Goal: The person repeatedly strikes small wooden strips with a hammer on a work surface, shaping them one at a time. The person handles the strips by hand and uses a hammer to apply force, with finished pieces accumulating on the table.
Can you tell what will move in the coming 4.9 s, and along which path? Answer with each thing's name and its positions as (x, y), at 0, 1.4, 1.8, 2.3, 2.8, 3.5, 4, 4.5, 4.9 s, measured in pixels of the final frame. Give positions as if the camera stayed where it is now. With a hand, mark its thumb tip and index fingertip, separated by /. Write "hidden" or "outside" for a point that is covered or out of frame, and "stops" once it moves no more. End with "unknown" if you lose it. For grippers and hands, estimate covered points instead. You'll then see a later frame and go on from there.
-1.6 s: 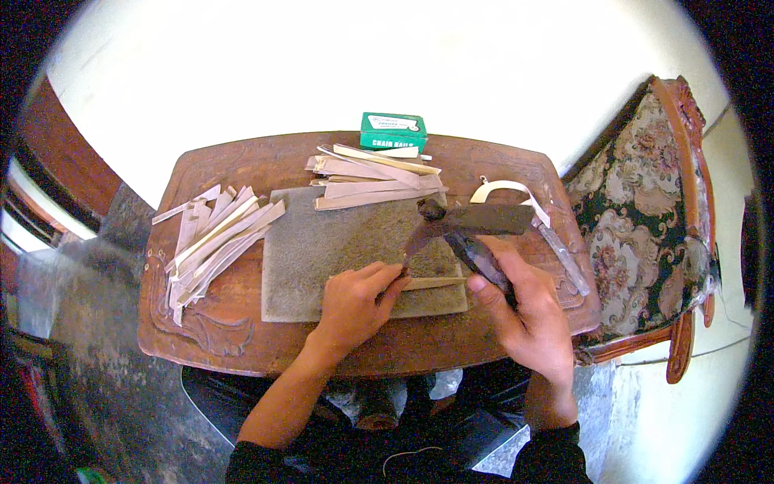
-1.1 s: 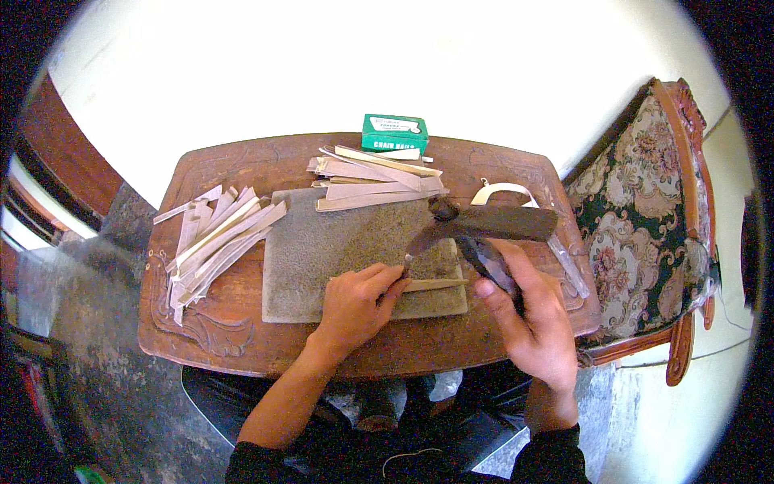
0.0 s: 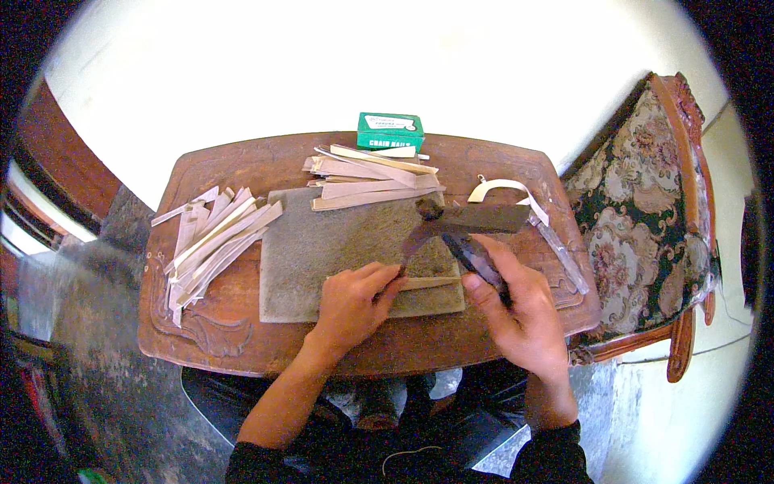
dark metal hammer: (463, 244) (435, 226) (491, 243) (494, 243) (476, 244) (475, 220) (440, 230) (440, 227) (470, 219)
small metal punch: (399, 272) (404, 266) (409, 265) (410, 268) (407, 271) (404, 263) (398, 261) (406, 265) (414, 267)
right hand: (471, 284)/(475, 241) (424, 266)/(442, 232) (485, 280)/(492, 242) (490, 282)/(496, 239) (481, 282)/(487, 241) (451, 268)/(472, 229) (428, 278)/(448, 239) (427, 275)/(449, 238) (469, 258)/(475, 229)

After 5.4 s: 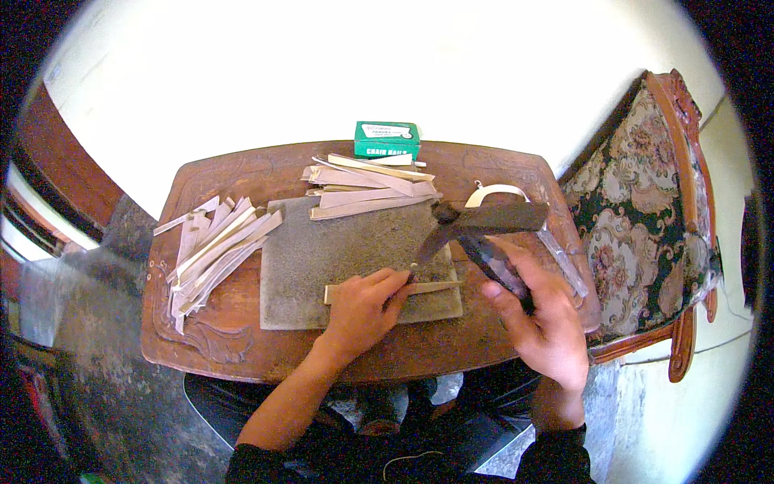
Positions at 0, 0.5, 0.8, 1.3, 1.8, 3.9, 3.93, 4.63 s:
dark metal hammer: (476, 244) (464, 247) (468, 246) (463, 250) (442, 237) (472, 253) (470, 251) (495, 242)
right hand: (489, 289)/(491, 240) (480, 291)/(482, 245) (482, 288)/(484, 243) (475, 288)/(481, 245) (430, 282)/(452, 247) (492, 289)/(497, 247) (490, 289)/(494, 248) (496, 283)/(502, 239)

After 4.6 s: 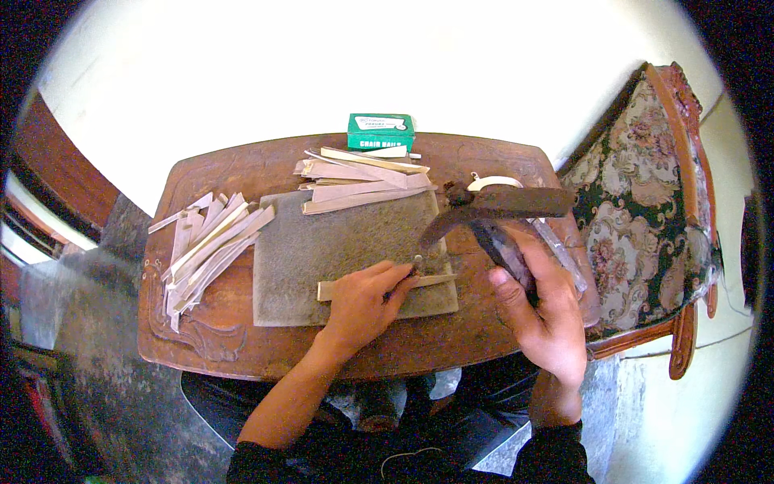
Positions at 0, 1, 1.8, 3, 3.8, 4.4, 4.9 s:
dark metal hammer: (490, 235) (440, 231) (439, 228) (500, 236) (500, 239) (498, 240) (473, 217)
tapered tan strip: (415, 282) (411, 283) (414, 282) (421, 280) (423, 281) (420, 281) (379, 287)
right hand: (490, 277)/(497, 232) (429, 279)/(447, 243) (429, 276)/(446, 240) (502, 279)/(504, 229) (500, 281)/(503, 236) (491, 284)/(497, 241) (476, 253)/(478, 227)

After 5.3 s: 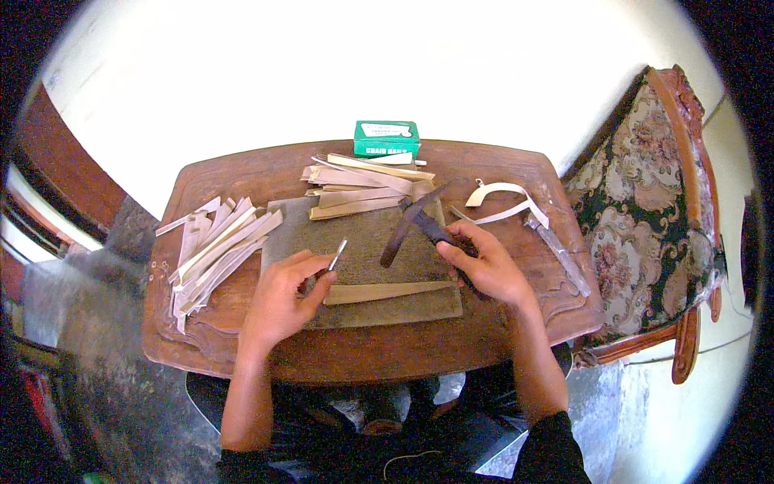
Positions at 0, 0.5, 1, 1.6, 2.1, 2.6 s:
dark metal hammer: (428, 227) (405, 234) stops
tapered tan strip: (385, 292) (385, 292) (377, 293) (372, 297) (388, 299) (401, 306)
left hand: (333, 276)/(338, 261) (318, 274)/(317, 259) (343, 300)/(345, 282) (336, 314)/(339, 304) (351, 320)/(353, 306) (454, 391)/(464, 383)
right hand: (439, 253)/(444, 242) (423, 257)/(427, 233) (419, 295)/(416, 282) (414, 305)/(410, 296) (444, 313)/(441, 299) (677, 390)/(677, 376)

